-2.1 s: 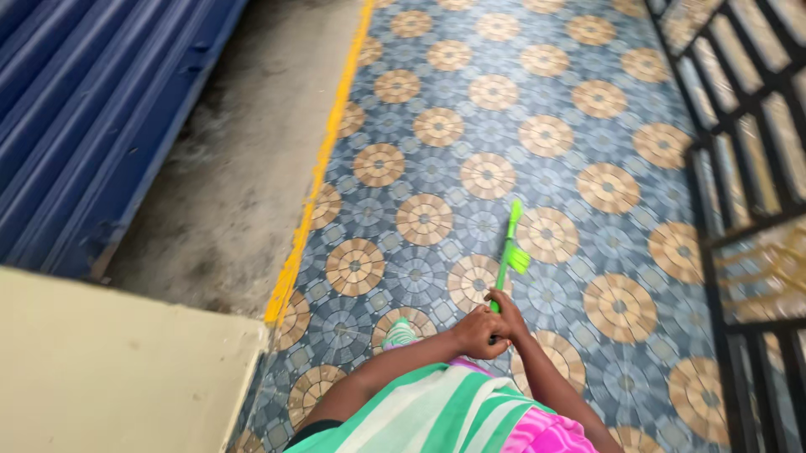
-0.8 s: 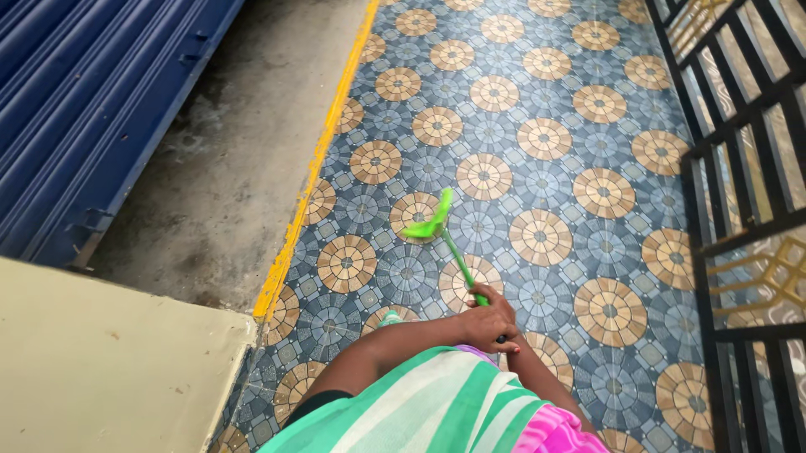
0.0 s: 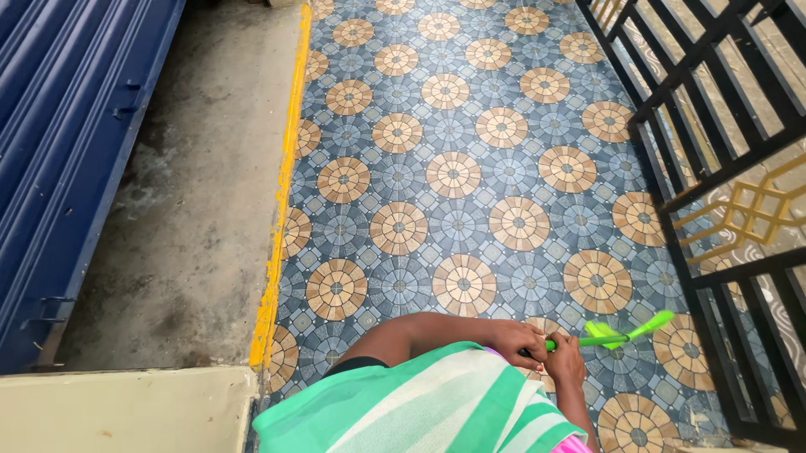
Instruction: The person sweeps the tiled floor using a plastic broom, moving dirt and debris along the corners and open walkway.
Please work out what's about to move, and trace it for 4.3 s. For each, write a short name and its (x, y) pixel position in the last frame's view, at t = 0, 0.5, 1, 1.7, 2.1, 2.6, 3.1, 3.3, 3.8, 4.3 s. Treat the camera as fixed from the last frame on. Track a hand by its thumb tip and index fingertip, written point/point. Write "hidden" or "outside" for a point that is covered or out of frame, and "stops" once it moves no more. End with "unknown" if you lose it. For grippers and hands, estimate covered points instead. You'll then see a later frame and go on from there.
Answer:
green plastic broom: (597, 340) (478, 240) (337, 261) (387, 203) (492, 269) (455, 251) (337, 227) (341, 232) (428, 177) (536, 208)
left hand: (537, 374)/(524, 359) (494, 297)/(490, 296) (417, 285)/(404, 288) (414, 254)/(406, 265) (411, 225)/(416, 260) (387, 218)/(381, 250) (395, 231)/(391, 254) (418, 243)/(409, 252) (459, 222)/(445, 232) (507, 217)/(497, 229)
right hand: (540, 341)/(546, 336) (467, 276)/(465, 260) (374, 293)/(366, 285) (394, 254)/(394, 244) (432, 274)/(438, 265) (403, 266)/(409, 257) (367, 264)/(348, 249) (367, 258)/(362, 255) (427, 222)/(424, 213) (499, 231)/(499, 226)

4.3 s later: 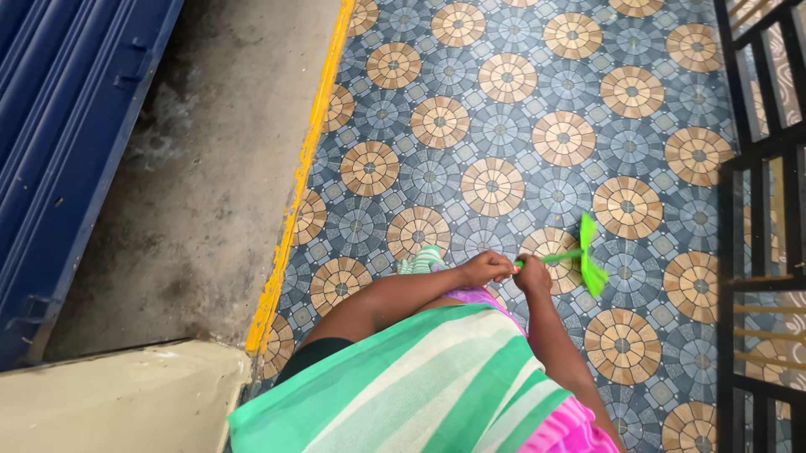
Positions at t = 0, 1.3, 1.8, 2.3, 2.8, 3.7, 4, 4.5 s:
green plastic broom: (564, 255) (320, 215) (414, 185) (560, 276) (547, 234) (419, 164) (490, 142) (599, 205)
left hand: (520, 269)/(503, 280) (382, 288)/(370, 296) (443, 280)/(433, 282) (507, 297)/(492, 297) (491, 225)/(476, 237) (495, 215)/(483, 218) (522, 229)/(504, 230) (551, 206)/(527, 209)
right hand: (512, 265)/(514, 256) (345, 264)/(343, 256) (423, 232)/(419, 231) (517, 284)/(515, 274) (497, 236)/(491, 227) (449, 202)/(442, 193) (492, 191)/(489, 188) (543, 206)/(546, 200)

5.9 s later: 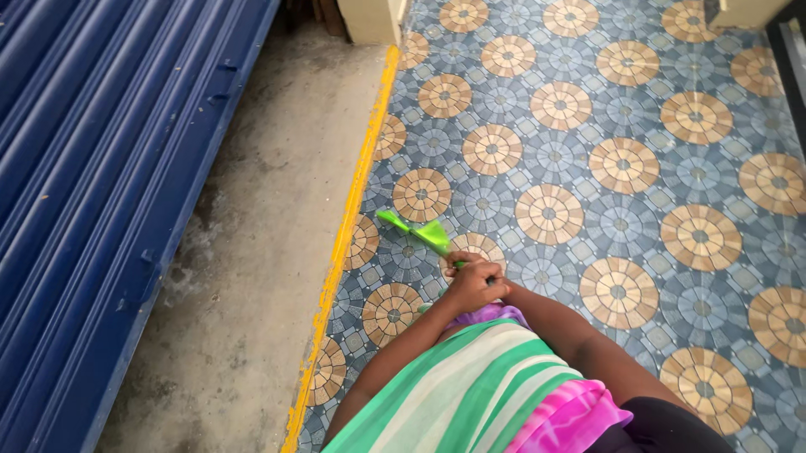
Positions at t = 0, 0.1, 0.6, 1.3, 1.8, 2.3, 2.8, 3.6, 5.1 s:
green plastic broom: (432, 244) (441, 242) (569, 287) (575, 381) (518, 331) (491, 360) (568, 394) outside outside
left hand: (506, 290)/(496, 285) (522, 302)/(513, 291) (552, 382)/(555, 365) (573, 347)/(572, 351) (545, 394)/(529, 401) (584, 441)/(556, 433) outside outside outside
right hand: (449, 275)/(446, 264) (461, 271)/(461, 261) (556, 303)/(547, 305) (566, 400)/(567, 385) (490, 372)/(482, 354) (506, 382)/(496, 372) (542, 414)/(540, 396) outside outside

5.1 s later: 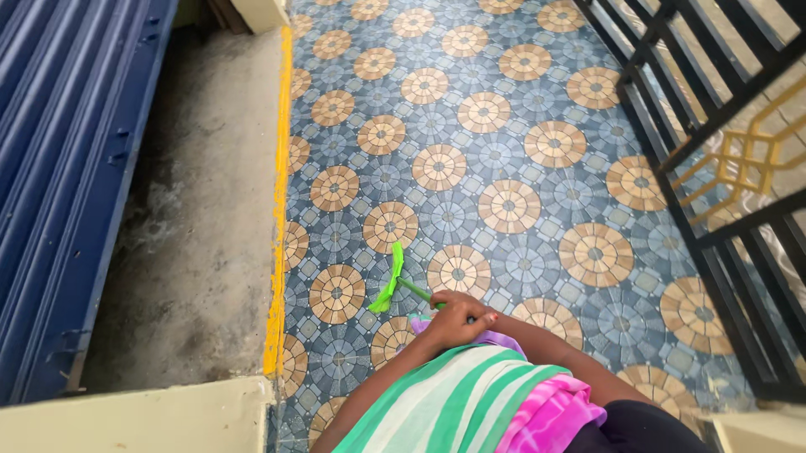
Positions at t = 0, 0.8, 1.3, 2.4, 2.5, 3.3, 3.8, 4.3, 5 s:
green plastic broom: (414, 289) (580, 354) outside (481, 340) (457, 369) (379, 412) (383, 444) (391, 429) outside
left hand: (492, 320)/(489, 320) (565, 443)/(545, 425) (605, 401)/(588, 406) (536, 395)/(516, 405) (525, 416)/(505, 424) outside outside outside outside
right hand: (441, 311)/(428, 308) (553, 386)/(553, 377) (593, 411)/(596, 404) (472, 356)/(464, 357) (463, 364)/(454, 371) (381, 426)/(381, 413) (401, 433)/(404, 425) (400, 438)/(407, 432) outside/(432, 440)

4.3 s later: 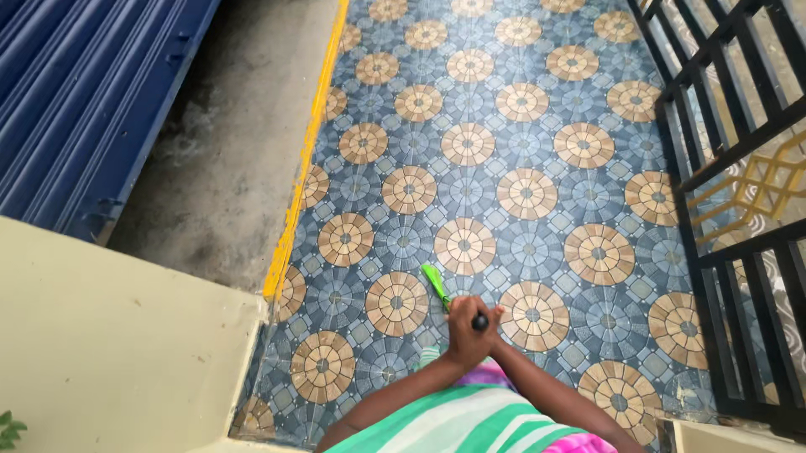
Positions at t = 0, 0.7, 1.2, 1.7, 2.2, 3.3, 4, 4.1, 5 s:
green plastic broom: (448, 302) (487, 337) (497, 330) (481, 310) (440, 301) (557, 397) outside outside outside
left hand: (502, 314)/(483, 322) (535, 347)/(517, 340) (546, 388)/(533, 392) (539, 341)/(524, 345) (501, 403)/(490, 395) (598, 429)/(573, 423) outside outside outside
right hand: (446, 325)/(453, 322) (476, 345)/(473, 335) (491, 368)/(488, 362) (476, 349)/(473, 338) (442, 338)/(440, 342) (533, 403)/(534, 391) outside outside outside

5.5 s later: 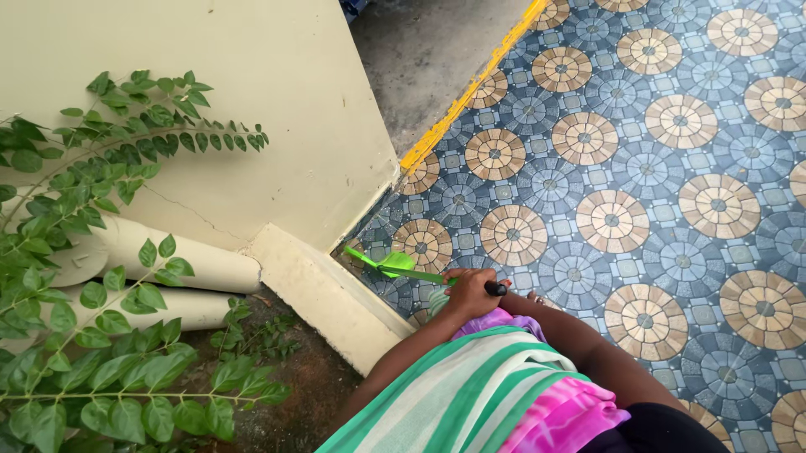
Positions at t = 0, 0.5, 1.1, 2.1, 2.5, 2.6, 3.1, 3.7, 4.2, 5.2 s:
green plastic broom: (419, 274) (499, 206) (729, 273) (606, 129) (567, 92) (578, 86) (677, 119) (702, 188) (685, 140) (643, 60)
left hand: (510, 285)/(491, 288) (551, 254)/(543, 242) (667, 274)/(673, 266) (598, 125)/(588, 128) (624, 133)/(609, 127) (631, 123)/(616, 116) (666, 140)/(658, 131) (720, 165)/(711, 166) (719, 94)/(704, 102) (712, 85)/(692, 85)
right hand: (499, 264)/(451, 270) (517, 242)/(507, 228) (650, 271)/(656, 265) (560, 148)/(562, 143) (571, 128)/(562, 123) (577, 123)/(571, 118) (641, 154)/(635, 158) (695, 212)/(696, 213) (675, 169)/(662, 158) (653, 87)/(642, 87)

